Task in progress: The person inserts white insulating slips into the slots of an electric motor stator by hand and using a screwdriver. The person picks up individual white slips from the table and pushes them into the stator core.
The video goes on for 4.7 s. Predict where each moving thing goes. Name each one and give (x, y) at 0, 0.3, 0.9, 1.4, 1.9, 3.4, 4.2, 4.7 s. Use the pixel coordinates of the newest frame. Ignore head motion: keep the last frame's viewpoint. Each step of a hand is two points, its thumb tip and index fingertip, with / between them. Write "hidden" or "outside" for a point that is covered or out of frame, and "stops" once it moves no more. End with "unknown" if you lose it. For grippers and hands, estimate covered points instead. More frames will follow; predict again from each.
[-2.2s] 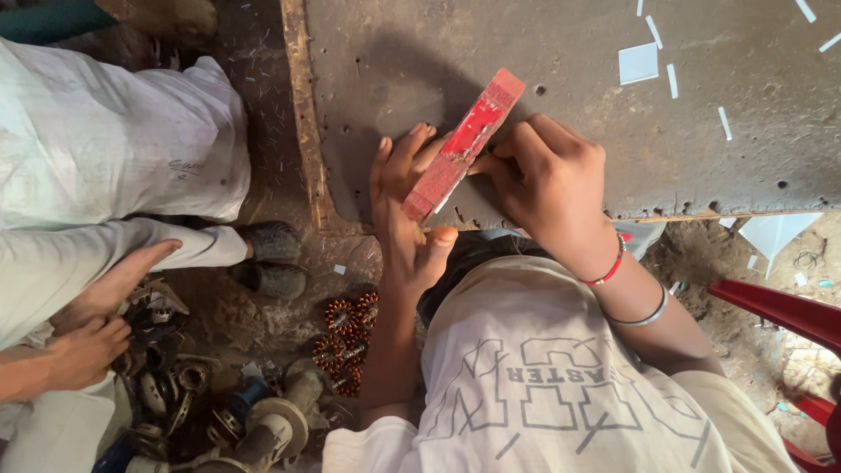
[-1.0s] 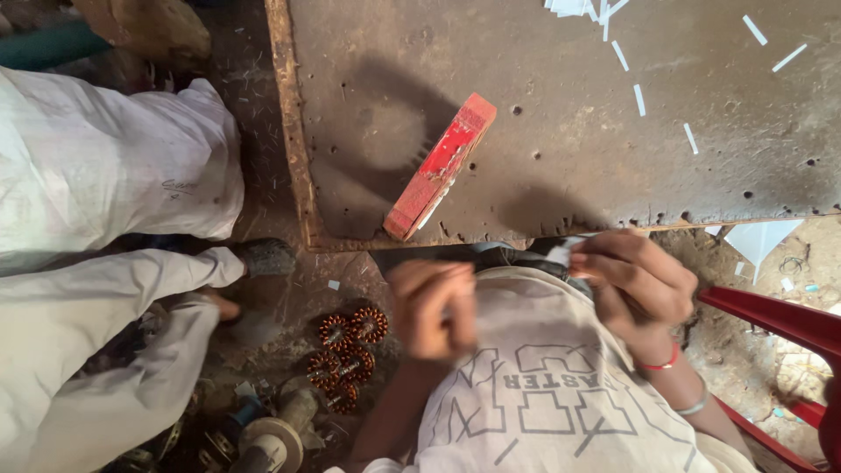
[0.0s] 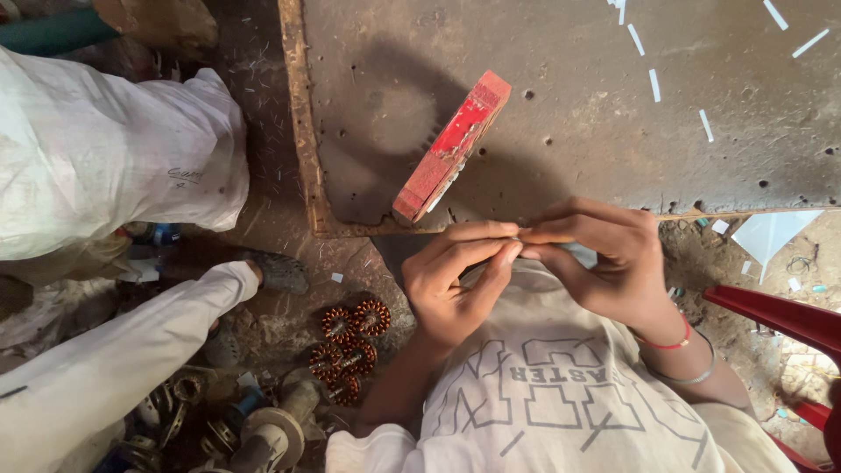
white insulating slip: (522, 238) (476, 161) (472, 160) hidden hidden hidden hidden hidden
white insulating slip: hidden hidden hidden hidden hidden (543, 249) (475, 157) hidden
left hand: (514, 246)/(505, 234) (411, 267)/(387, 243) (449, 232)/(415, 115) (463, 227)/(414, 119) (479, 197)/(420, 122) (535, 265)/(531, 244) (380, 112)/(382, 93) (428, 115)/(436, 103)
right hand: (529, 253)/(529, 232) (500, 175)/(494, 167) (472, 174)/(487, 154) (473, 152)/(495, 141) (545, 132)/(549, 125) (562, 240)/(558, 232) (496, 164)/(489, 157) (475, 166)/(483, 149)

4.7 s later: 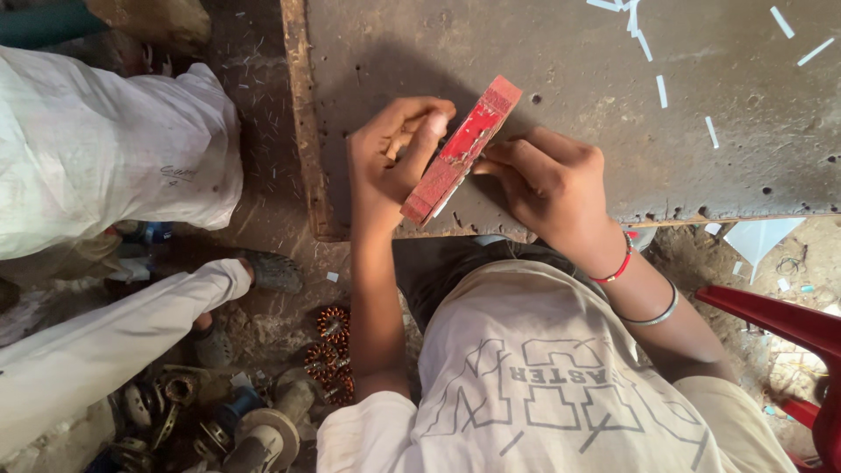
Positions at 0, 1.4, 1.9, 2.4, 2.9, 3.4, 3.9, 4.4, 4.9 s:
white insulating slip: hidden hidden outside (560, 242) (534, 225) (535, 244) (496, 147) (483, 144) hidden
left hand: (435, 116)/(442, 103) (445, 123)/(454, 110) (426, 106)/(430, 94) (488, 268)/(489, 255) (510, 228)/(519, 214) (530, 245)/(520, 233) (349, 191)/(351, 168) (447, 105)/(468, 99) (429, 113)/(460, 100)
right hand: (481, 167)/(490, 150) (491, 168)/(493, 155) (608, 59)/(588, 27) (582, 246)/(577, 237) (547, 225)/(543, 209) (552, 254)/(542, 238) (525, 173)/(512, 149) (497, 160)/(502, 143) (509, 132)/(524, 130)

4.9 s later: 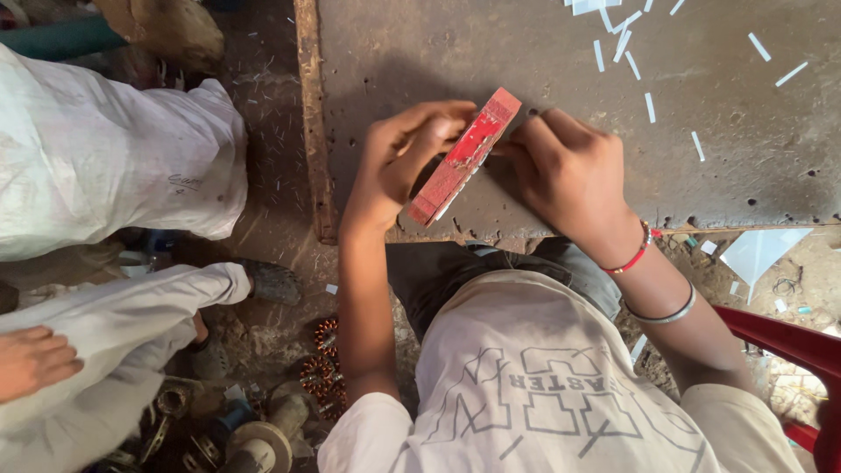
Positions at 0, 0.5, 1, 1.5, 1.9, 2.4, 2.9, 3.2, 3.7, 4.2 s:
red stator core: (464, 156) (477, 160) (508, 137) (492, 148) stops
white insulating slip: hidden (579, 3) (561, 202) (566, 233) (565, 245) (516, 222) (483, 184) (482, 186) (484, 183) hidden
left hand: (433, 128)/(462, 116) (473, 181)/(471, 166) (497, 133)/(471, 104) (549, 245)/(549, 229) (551, 255)/(548, 236) (511, 260)/(494, 249) (432, 221)/(425, 172) (451, 208)/(447, 162) (458, 208)/(446, 159) (463, 211)/(446, 163)
right hand: (509, 147)/(524, 145) (582, 75)/(579, 23) (557, 247)/(560, 219) (570, 231)/(578, 218) (585, 250)/(578, 236) (526, 230)/(533, 212) (491, 190)/(494, 184) (490, 191)/(494, 185) (481, 191)/(508, 178) (490, 184)/(522, 183)

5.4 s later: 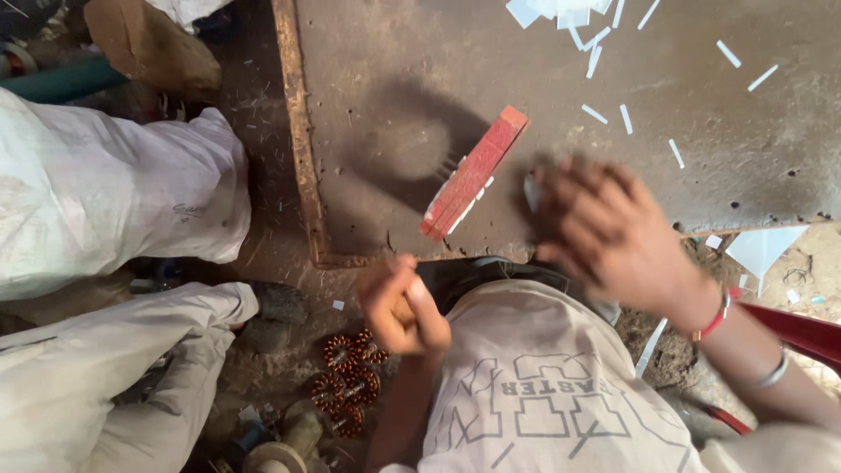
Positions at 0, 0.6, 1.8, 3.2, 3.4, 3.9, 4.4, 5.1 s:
white insulating slip: (532, 191) (558, 245) (479, 195) hidden hidden hidden hidden hidden
white insulating slip: hidden hidden hidden (517, 94) (528, 218) (523, 274) (543, 265) (478, 200)
left hand: (422, 275)/(407, 264) (539, 253)/(538, 240) (425, 243)/(419, 180) (474, 206)/(415, 183) (452, 246)/(404, 225) (516, 282)/(508, 272) (537, 285)/(536, 269) (401, 257)/(392, 192)
right hand: (542, 241)/(551, 208) (568, 239)/(572, 231) (487, 198)/(490, 196) (524, 152)/(524, 96) (538, 258)/(536, 212) (556, 273)/(541, 262) (565, 269)/(558, 258) (496, 204)/(493, 200)

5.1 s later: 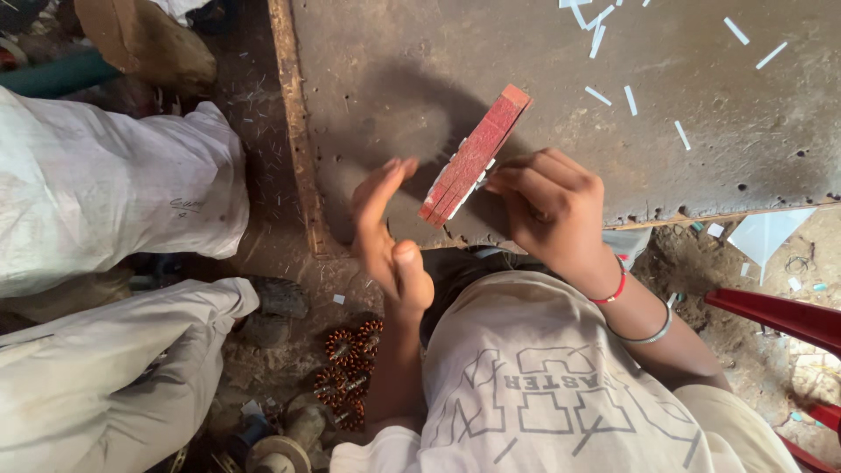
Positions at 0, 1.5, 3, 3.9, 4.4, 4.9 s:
white insulating slip: hidden hidden (554, 275) (494, 165) (494, 167) hidden
left hand: (403, 240)/(393, 172) (495, 189)/(433, 141) (545, 280)/(534, 255) (397, 265)/(373, 186) (481, 235)/(446, 134) (492, 222)/(450, 131)
right hand: (501, 186)/(498, 181) (631, 73)/(608, 29) (575, 260)/(577, 256) (513, 170)/(509, 164) (495, 179)/(517, 167) (524, 154)/(528, 136)

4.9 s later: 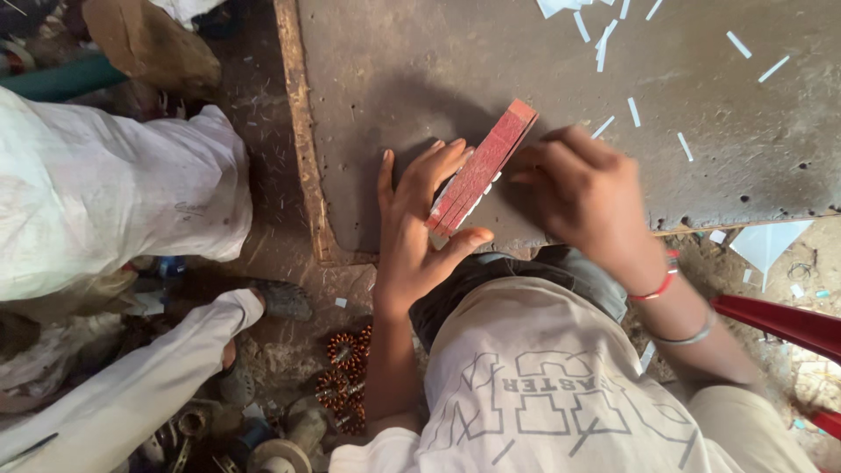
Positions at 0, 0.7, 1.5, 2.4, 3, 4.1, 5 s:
white insulating slip: hidden (544, 214) (544, 251) (503, 167) hidden hidden hidden
left hand: (492, 235)/(451, 145) (422, 260)/(388, 213) (533, 261)/(527, 246) (374, 167)/(369, 150) (470, 135)/(477, 127) (466, 144)/(474, 134) (478, 273)/(473, 258)
right hand: (524, 167)/(528, 150) (555, 255)/(559, 226) (565, 248)/(558, 238) (540, 191)/(521, 172) (516, 178)/(517, 168) (591, 45)/(564, 20) (541, 258)/(537, 241)

